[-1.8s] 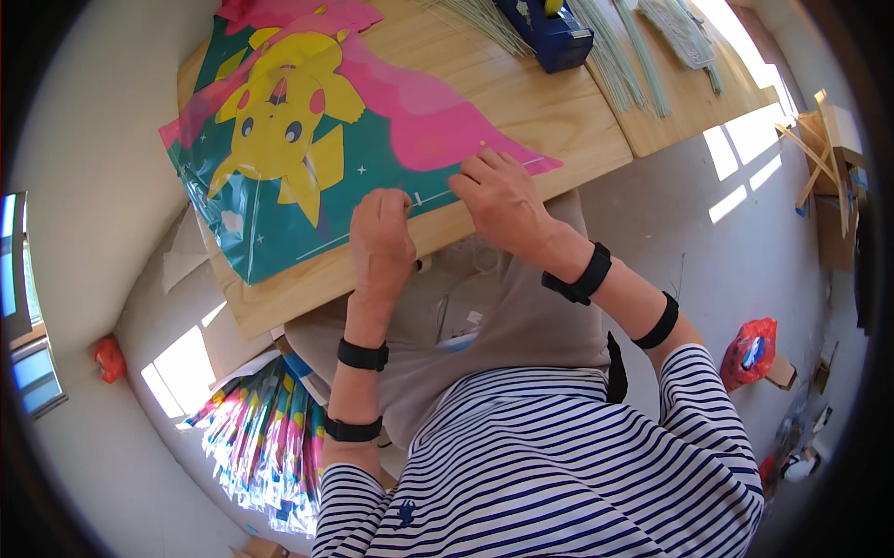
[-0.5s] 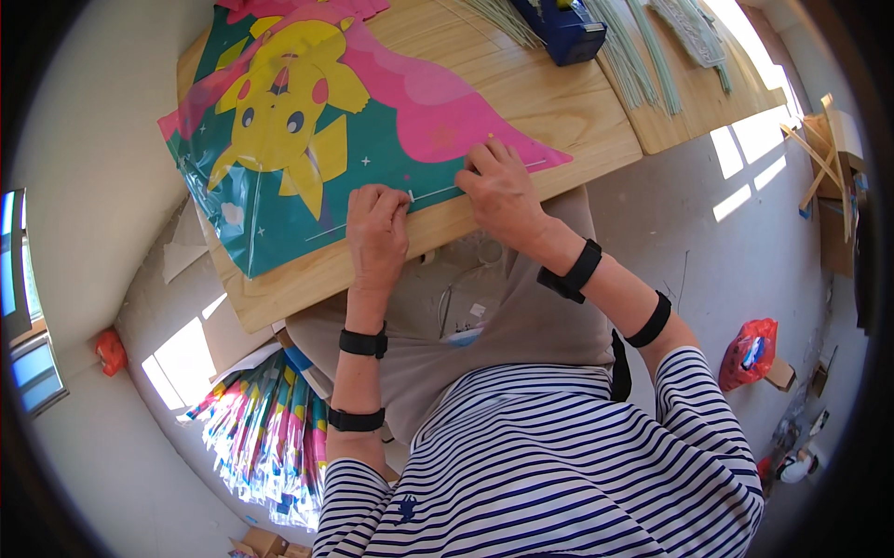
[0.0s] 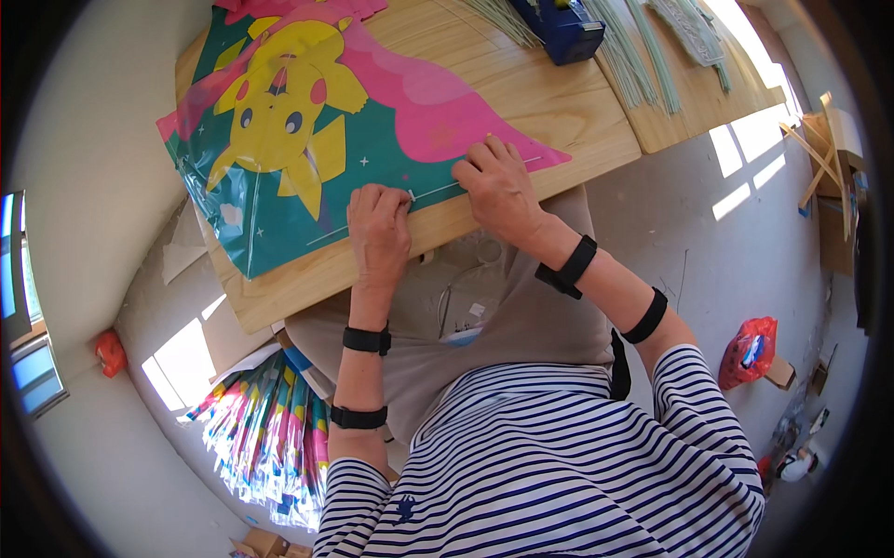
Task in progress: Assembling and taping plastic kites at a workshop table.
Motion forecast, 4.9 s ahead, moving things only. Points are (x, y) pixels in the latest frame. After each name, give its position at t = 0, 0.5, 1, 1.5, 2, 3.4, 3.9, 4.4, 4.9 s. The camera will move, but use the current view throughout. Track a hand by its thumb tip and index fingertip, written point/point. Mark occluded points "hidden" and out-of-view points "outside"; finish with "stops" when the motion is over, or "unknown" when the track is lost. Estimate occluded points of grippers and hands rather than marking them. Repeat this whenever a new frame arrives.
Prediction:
right hand: (473, 183)/(466, 178) (474, 182)/(465, 177) (487, 175)/(482, 171) (479, 177)/(479, 171) (481, 176)/(480, 171) (490, 174)/(482, 165) stops

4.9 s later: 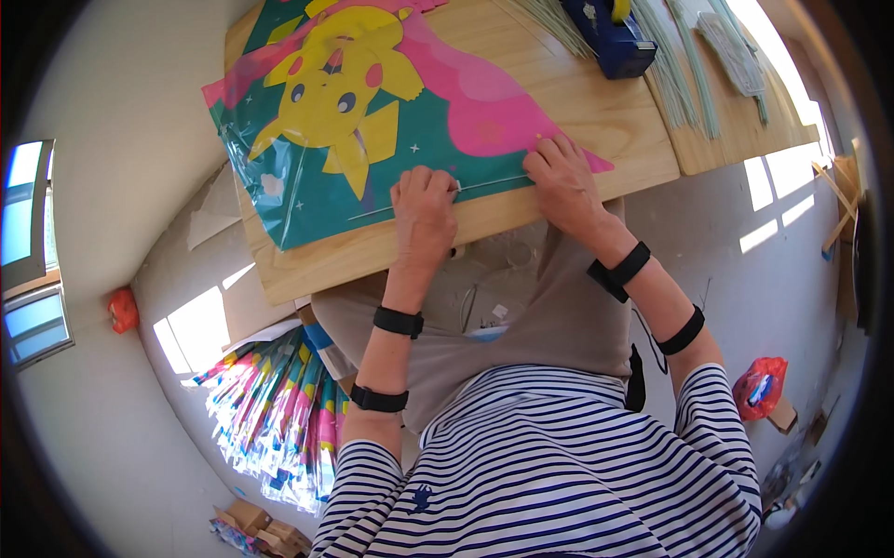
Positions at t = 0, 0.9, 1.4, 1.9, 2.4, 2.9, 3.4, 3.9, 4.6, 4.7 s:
thin pale kite rod: hidden hidden hidden hidden (485, 65) (443, 196) (469, 226) (462, 220) (449, 208) (445, 211)
left hand: (451, 192)/(453, 189) (447, 194)/(447, 191) (447, 194)/(448, 189) (465, 211)/(462, 203) (446, 190)/(440, 171) (418, 193)/(434, 164) (445, 229)/(458, 220) (460, 219)/(459, 225) (427, 189)/(427, 194) (427, 196)/(425, 202)
right hand: (541, 176)/(533, 165) (529, 181)/(524, 173) (529, 180)/(525, 171) (550, 67)/(555, 59) (527, 111)/(533, 120) (586, 331)/(592, 336) (593, 357)/(599, 357) (597, 343)/(601, 339) (645, 117)/(641, 112) (649, 60)/(650, 55)

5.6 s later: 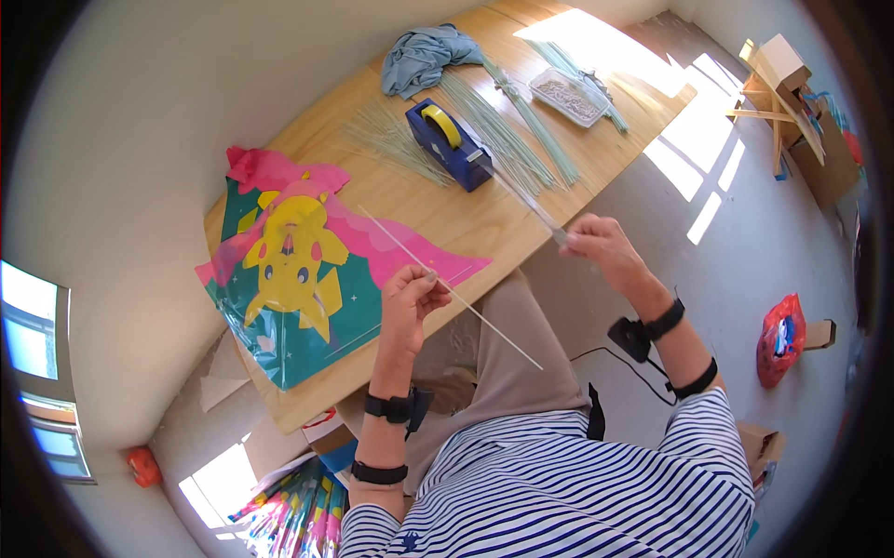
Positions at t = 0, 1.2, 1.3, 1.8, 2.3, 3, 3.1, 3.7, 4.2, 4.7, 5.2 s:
thin pale kite rod: (447, 289) (530, 254) (506, 247) hidden hidden hidden hidden hidden hidden hidden hidden
strip of clear tape: (522, 197) (561, 267) (559, 261) (556, 267) (557, 263) (550, 254) (554, 259) (501, 279) (355, 362) (350, 349) (367, 326)
left hand: (430, 275)/(431, 277) (517, 241)/(518, 243) (496, 234)/(497, 236) (379, 186)/(380, 189) (465, 186)/(463, 185) (473, 173)/(474, 175) (479, 177)/(477, 178) (380, 232)/(370, 224) (240, 395)/(234, 394) (253, 402)/(250, 400) (266, 376)/(263, 375)
right hand: (569, 236)/(570, 245) (622, 343)/(626, 342) (625, 342)/(628, 340) (626, 337)/(627, 334) (622, 332)/(625, 332) (615, 334)/(617, 333) (616, 338)/(618, 337) (604, 324)/(607, 321) (518, 294)/(516, 290) (476, 273)/(476, 272) (467, 258)/(468, 255)

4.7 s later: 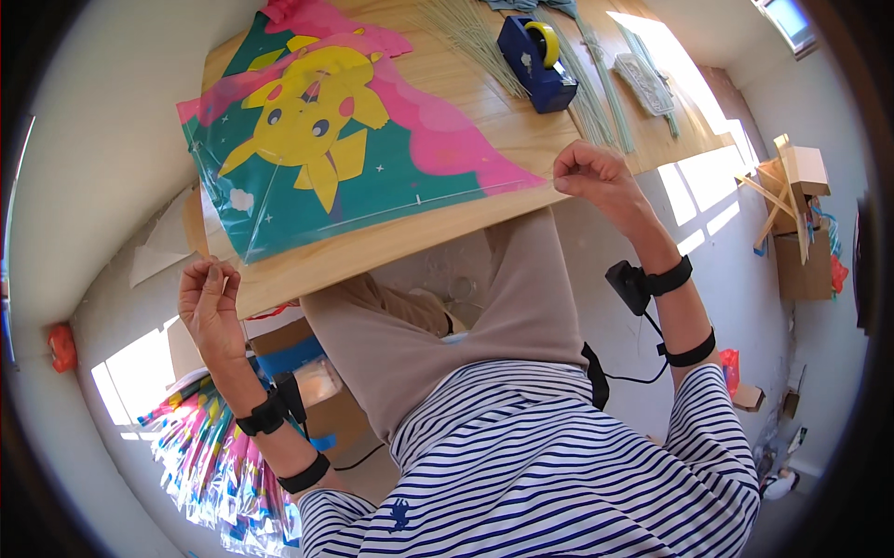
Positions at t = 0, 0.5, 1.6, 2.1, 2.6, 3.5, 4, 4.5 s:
strip of clear tape: (391, 215) (401, 200) (415, 201) (415, 203) (405, 195) (406, 198) (408, 197) (417, 205)
left hand: (213, 267)/(210, 263) (236, 237)/(232, 234) (280, 237)/(276, 233) (279, 238)/(275, 233) (261, 233)/(257, 229) (265, 238)/(259, 231) (266, 236)/(262, 232) (296, 236)/(292, 230)
right hand: (561, 181)/(563, 180) (535, 168)/(536, 166) (536, 173)/(538, 176) (533, 172)/(535, 174) (523, 166)/(526, 167) (524, 169)/(526, 171) (525, 169)/(525, 172) (545, 176)/(550, 179)

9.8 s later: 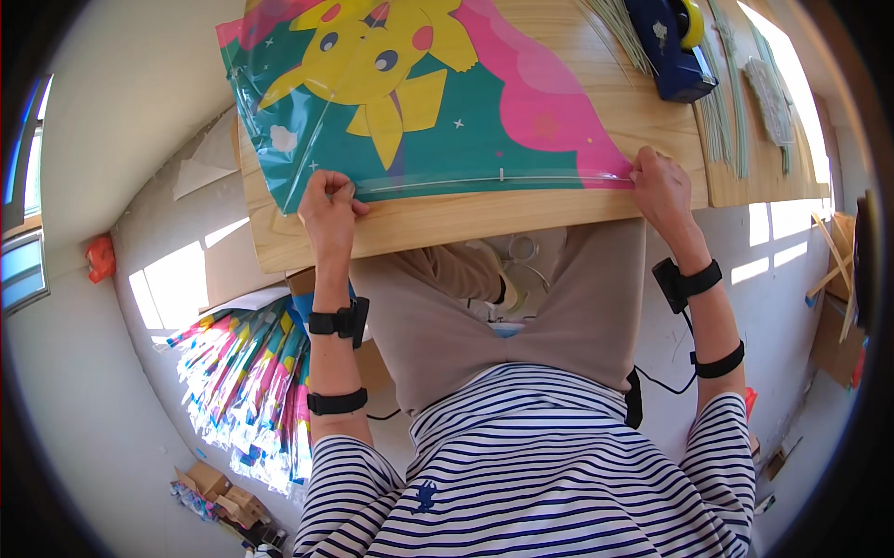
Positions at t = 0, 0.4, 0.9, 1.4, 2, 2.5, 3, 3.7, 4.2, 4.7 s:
left hand: (348, 186)/(347, 185) (349, 185)/(349, 183) (352, 187)/(349, 184) (351, 190)/(347, 187) (351, 188)/(348, 186) (352, 187)/(349, 186) (351, 185)/(348, 184) (354, 185)/(349, 184) (352, 187)/(342, 180) (482, 222)/(470, 172)

